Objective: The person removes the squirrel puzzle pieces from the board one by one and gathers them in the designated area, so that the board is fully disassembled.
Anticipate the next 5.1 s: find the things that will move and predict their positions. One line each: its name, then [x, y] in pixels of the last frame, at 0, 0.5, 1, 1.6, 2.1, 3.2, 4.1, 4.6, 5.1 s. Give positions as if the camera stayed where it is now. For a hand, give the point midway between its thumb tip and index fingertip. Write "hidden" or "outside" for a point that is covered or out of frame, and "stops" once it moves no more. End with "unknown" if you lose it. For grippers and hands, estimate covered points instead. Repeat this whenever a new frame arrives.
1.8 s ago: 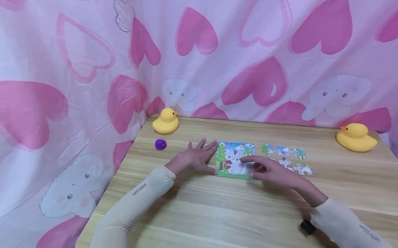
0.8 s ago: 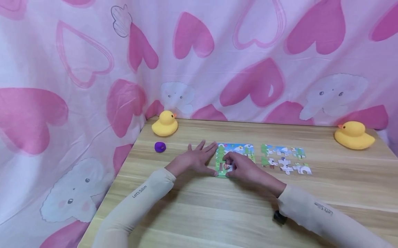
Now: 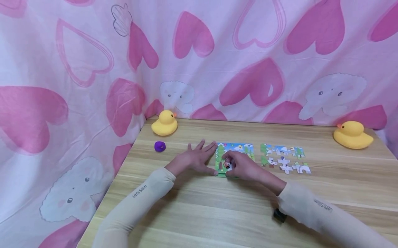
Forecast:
puzzle piece with tree trunk and acorn: [223, 168] [240, 170] [267, 173] [270, 181] stops
puzzle piece with white squirrel body: [236, 170] [236, 170] [236, 170] [236, 170] [236, 170] [236, 171] [237, 169] [262, 170] [285, 178]
right hand: [226, 168] [242, 169] [269, 174] [270, 178] [248, 171] [237, 171] [238, 171] [264, 173] [288, 181]

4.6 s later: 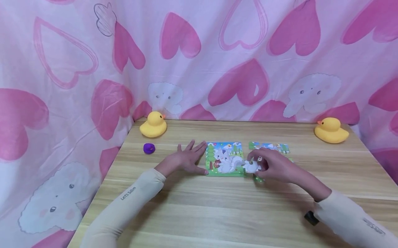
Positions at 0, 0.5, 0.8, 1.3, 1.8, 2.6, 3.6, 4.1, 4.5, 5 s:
puzzle piece with white squirrel body: [251, 167] [272, 173] [275, 177] stops
puzzle piece with tail and grass: [238, 170] [238, 170] [238, 170] [238, 170] [238, 170] [238, 170] [238, 168] [242, 163] [262, 164] [292, 171]
right hand: [253, 169] [275, 176] [277, 178] [275, 179] [250, 170] [235, 166] [235, 168] [243, 162] [264, 165] [295, 172]

